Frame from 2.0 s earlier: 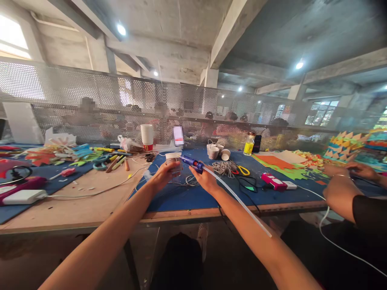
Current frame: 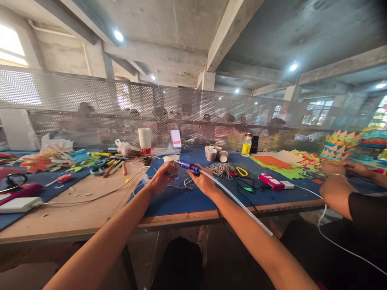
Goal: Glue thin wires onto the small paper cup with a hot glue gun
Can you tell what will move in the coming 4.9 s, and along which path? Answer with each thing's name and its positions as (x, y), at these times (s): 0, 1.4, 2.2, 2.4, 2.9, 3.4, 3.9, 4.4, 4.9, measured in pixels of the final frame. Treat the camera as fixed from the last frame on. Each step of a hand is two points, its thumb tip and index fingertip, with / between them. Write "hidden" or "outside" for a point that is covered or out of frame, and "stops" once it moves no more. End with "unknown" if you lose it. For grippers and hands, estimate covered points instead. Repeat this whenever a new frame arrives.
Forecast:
blue hot glue gun: (190, 168) (192, 166) (192, 166) (192, 166) (192, 165) (193, 165) (193, 165) (198, 159) (193, 161)
right hand: (188, 171)/(192, 173) (188, 170)/(193, 171) (189, 170)/(192, 170) (189, 170)/(192, 170) (189, 169)/(192, 169) (189, 169)/(192, 169) (190, 168)/(193, 168) (194, 163)/(196, 166) (193, 165)/(194, 171)

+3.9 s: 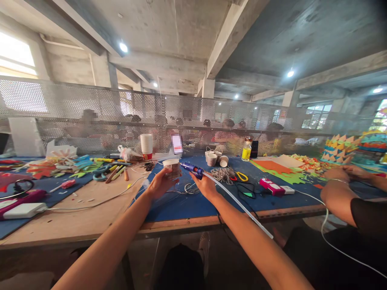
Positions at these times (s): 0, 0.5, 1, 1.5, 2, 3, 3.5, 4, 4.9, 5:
blue hot glue gun: (193, 170) (198, 164) (194, 167) (191, 175) (190, 181) stops
left hand: (172, 170)/(178, 167) (173, 170)/(177, 167) (173, 171)/(177, 167) (176, 171)/(178, 168) (178, 170)/(180, 169) (180, 172)/(182, 169) stops
right hand: (191, 174)/(194, 173) (195, 169)/(197, 171) (194, 170)/(195, 176) (189, 178)/(196, 177) (190, 174)/(192, 175) (184, 173)/(185, 174) stops

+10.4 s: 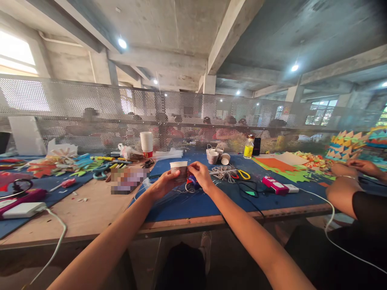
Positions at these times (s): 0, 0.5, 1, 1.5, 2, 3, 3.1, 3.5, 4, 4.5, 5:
blue hot glue gun: (191, 180) (191, 180) (191, 180) (191, 180) (191, 180) (191, 180) (191, 180) (191, 180) (191, 180) (191, 178) (193, 172)
right hand: (188, 167)/(189, 169) (187, 167)/(189, 169) (187, 166)/(190, 169) (188, 167)/(190, 169) (188, 167)/(190, 169) (188, 166)/(188, 168) (184, 169)/(187, 168) (183, 171)/(188, 167) (195, 171)/(197, 173) (191, 181)/(199, 186) (195, 173)/(198, 179)

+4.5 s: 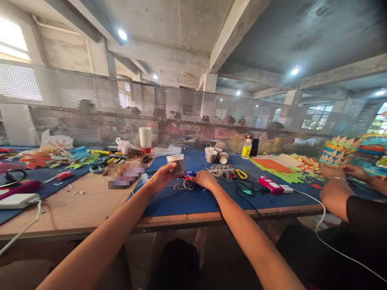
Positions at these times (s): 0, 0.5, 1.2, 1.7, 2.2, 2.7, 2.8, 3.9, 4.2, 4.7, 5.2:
blue hot glue gun: (191, 175) (194, 168) (201, 147) (200, 151) (192, 154) (191, 155) (191, 155) (194, 157) (192, 157) (190, 159) (189, 165)
right hand: (189, 178)/(197, 183) (194, 170)/(196, 176) (198, 157)/(200, 156) (194, 159)/(194, 160) (187, 162)/(186, 165) (185, 164)/(185, 165) (184, 165)/(183, 166) (187, 163)/(186, 165) (186, 164)/(185, 164) (185, 166)/(184, 167) (185, 172)/(187, 172)

